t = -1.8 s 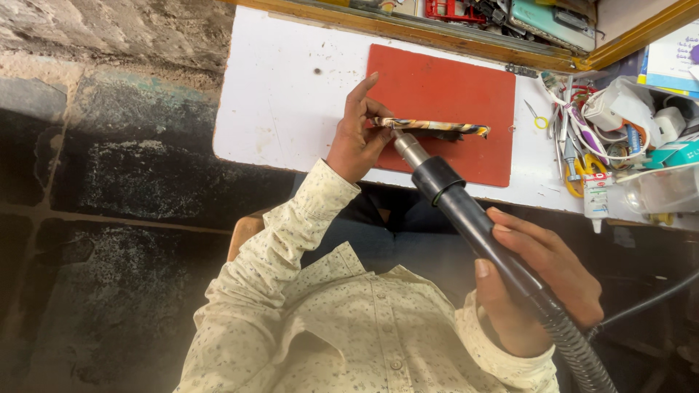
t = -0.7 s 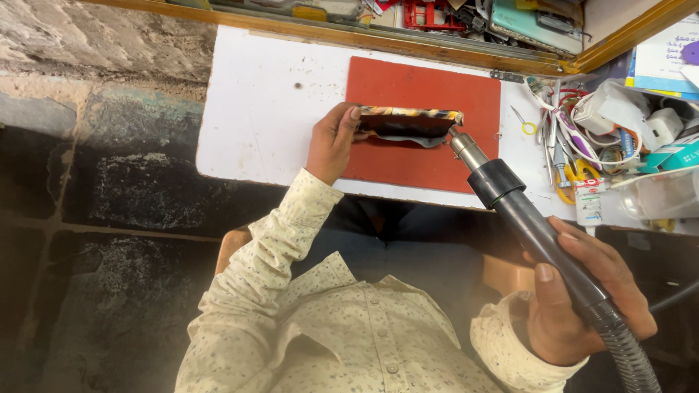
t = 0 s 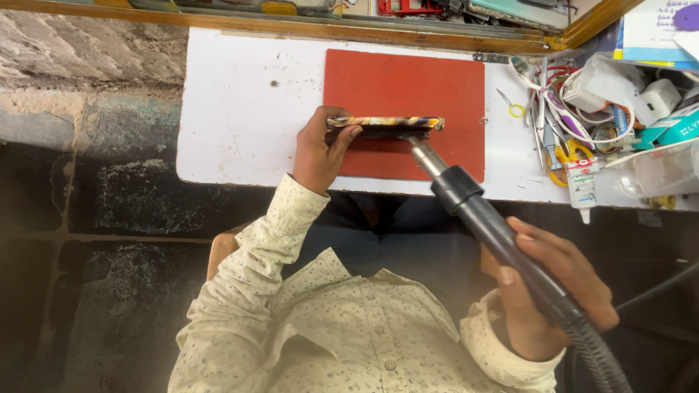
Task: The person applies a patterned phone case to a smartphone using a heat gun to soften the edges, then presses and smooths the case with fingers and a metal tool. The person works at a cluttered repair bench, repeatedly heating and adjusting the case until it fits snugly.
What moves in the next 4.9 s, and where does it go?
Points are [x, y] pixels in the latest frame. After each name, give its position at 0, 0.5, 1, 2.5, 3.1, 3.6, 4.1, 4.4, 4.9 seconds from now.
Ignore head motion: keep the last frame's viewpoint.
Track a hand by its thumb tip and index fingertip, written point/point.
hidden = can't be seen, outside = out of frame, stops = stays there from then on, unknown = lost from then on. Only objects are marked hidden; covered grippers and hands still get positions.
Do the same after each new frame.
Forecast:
black heat gun with hose: [491, 227] [436, 236] [469, 236] [440, 238] [468, 235] [517, 238] [564, 241] [562, 240] [554, 238]
left hand: [358, 125]/[348, 117] [360, 141]/[349, 122] [365, 142]/[351, 124] [362, 145]/[352, 125] [365, 145]/[352, 125] [368, 143]/[355, 125] [360, 157]/[366, 143] [376, 171]/[364, 149] [383, 182]/[380, 145]
right hand: [504, 262]/[529, 235] [446, 268]/[465, 240] [479, 266]/[499, 240] [449, 267]/[469, 239] [476, 265]/[498, 237] [526, 266]/[550, 243] [574, 270]/[618, 262] [573, 268]/[601, 260] [569, 269]/[594, 257]

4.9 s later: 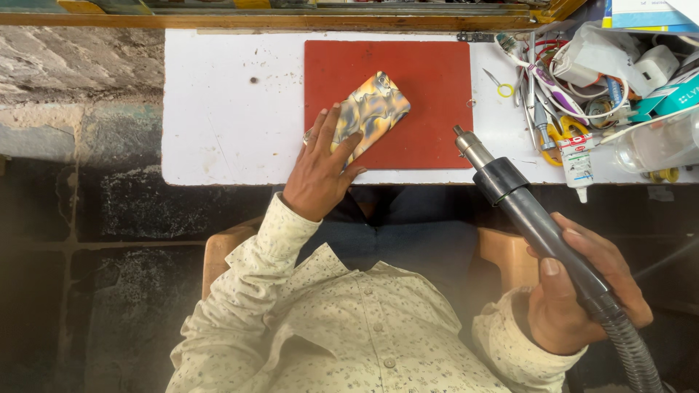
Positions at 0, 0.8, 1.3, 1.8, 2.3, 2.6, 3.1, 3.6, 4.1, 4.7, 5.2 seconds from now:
smartphone with orange patterned skin: [364, 118] [361, 119] [371, 115] [370, 86] [354, 93] [360, 88] [360, 101] [416, 104] [427, 127] [404, 196] [409, 262]
black heat gun with hose: [533, 221] [530, 219] [539, 221] [543, 216] [472, 210] [487, 214] [581, 164] outside outside outside outside
left hand: [365, 173]/[359, 136] [355, 160]/[327, 118] [375, 145]/[354, 92] [379, 129]/[341, 52] [362, 95]/[366, 64] [370, 108]/[360, 45] [402, 146]/[374, 44] [438, 128]/[415, 89] [407, 123]/[413, 112] [378, 188]/[377, 174] [402, 242]/[396, 233]
right hand: [548, 252]/[574, 238] [548, 255]/[569, 238] [563, 262]/[591, 241] [576, 274]/[623, 251] [488, 268]/[512, 230] [505, 286]/[546, 254] [635, 252]/[669, 216] outside outside outside outside

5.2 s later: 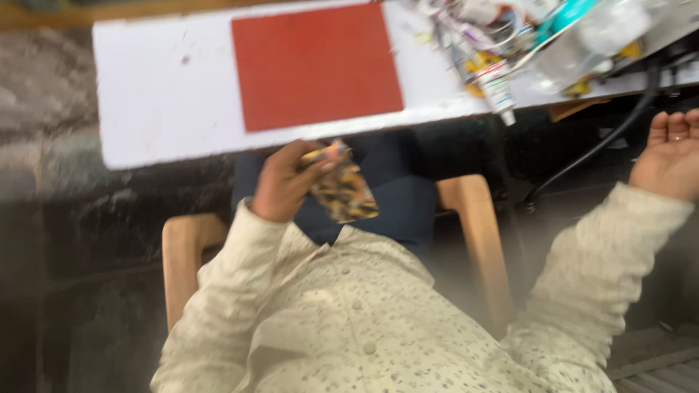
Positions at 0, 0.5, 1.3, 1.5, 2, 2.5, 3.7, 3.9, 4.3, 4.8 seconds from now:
smartphone with orange patterned skin: [341, 183] [359, 253] [323, 252] [296, 251] [286, 253] [275, 257] [350, 261] [374, 254] [414, 237] [406, 235]
left hand: [328, 163]/[324, 159] [363, 231]/[359, 224] [270, 220]/[286, 229] [234, 223]/[249, 230] [242, 225]/[256, 221] [218, 227]/[226, 223] [305, 206]/[293, 181] [312, 207]/[304, 195] [295, 262]/[292, 231] [295, 314]/[291, 276]
right hand: outside [373, 253]/[367, 236] [334, 239]/[323, 232] [309, 237]/[298, 232] [300, 243]/[284, 231] [282, 247]/[265, 231] [366, 256]/[353, 235] [391, 249]/[377, 229] [433, 230]/[418, 210] [423, 228]/[412, 212]

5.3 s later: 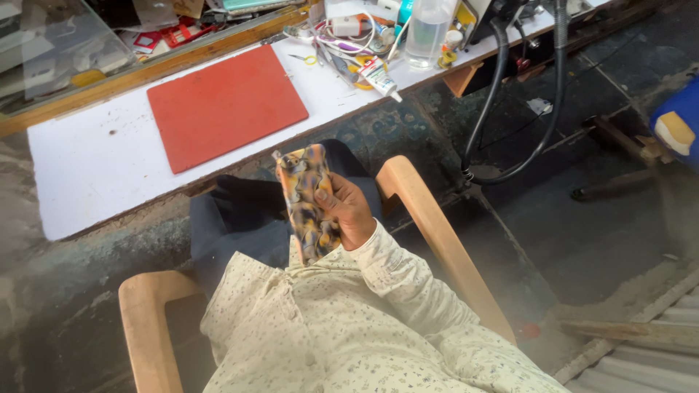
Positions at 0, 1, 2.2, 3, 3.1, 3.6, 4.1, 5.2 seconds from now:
smartphone with orange patterned skin: [309, 203] [286, 224] [265, 215] [244, 207] [244, 206] [262, 201] [266, 209] [283, 226]
left hand: [186, 314]/[161, 272] [238, 196]/[257, 192] [240, 198]/[259, 192] [218, 199]/[238, 188] [215, 199]/[235, 186] [232, 208]/[248, 193] [245, 214]/[245, 204] [259, 231]/[264, 232]
right hand: [319, 192]/[307, 179] [287, 217]/[288, 212] [285, 201]/[275, 201] [282, 215]/[270, 206] [285, 213]/[272, 206] [295, 209]/[285, 198] [293, 213]/[278, 201] [282, 259]/[278, 206]

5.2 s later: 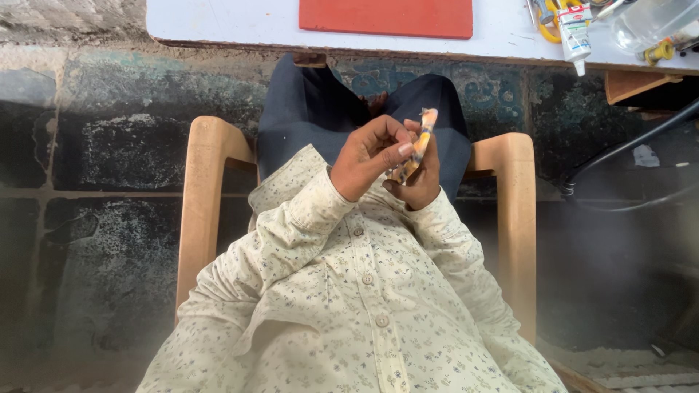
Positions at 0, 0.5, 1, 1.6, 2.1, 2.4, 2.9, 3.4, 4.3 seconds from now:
smartphone with orange patterned skin: [415, 151] [413, 150] [403, 153] [397, 159] [396, 154] [393, 149] [376, 132] outside outside
left hand: [404, 146]/[403, 148] [404, 153]/[399, 152] [394, 139]/[399, 138] [385, 134]/[387, 139] [395, 129]/[390, 120] [386, 122]/[381, 109] [366, 133]/[361, 126] outside outside
right hand: [384, 182]/[408, 125] [386, 172]/[425, 124] [402, 156]/[431, 126] [402, 166]/[425, 131] [391, 167]/[419, 125] [380, 172]/[414, 125] [450, 114]/[459, 99] unknown

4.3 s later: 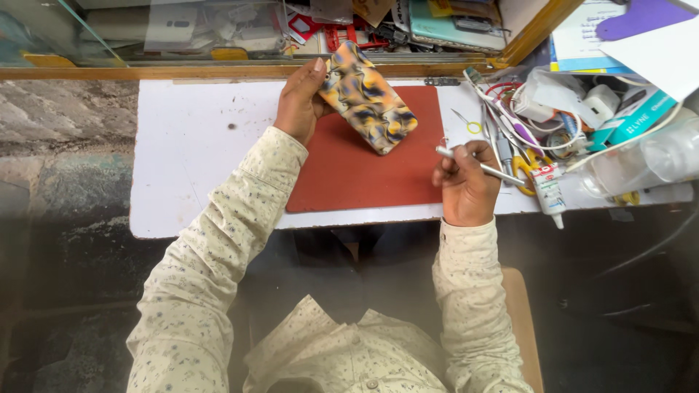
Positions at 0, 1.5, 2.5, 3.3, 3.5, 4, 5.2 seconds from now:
smartphone with orange patterned skin: [366, 98] [344, 123] [338, 128] stops
silver metal craft knife: [478, 166] [410, 163] [396, 141] [389, 127] [386, 128] [389, 129] [392, 142]
left hand: [320, 58]/[341, 60] [336, 92]/[337, 63] [324, 88]/[326, 77] stops
right hand: [467, 150]/[468, 149] [367, 153]/[390, 137] [355, 114]/[354, 103] [343, 107]/[347, 94] [343, 107]/[344, 92] [346, 104]/[348, 92] [350, 113]/[351, 104]

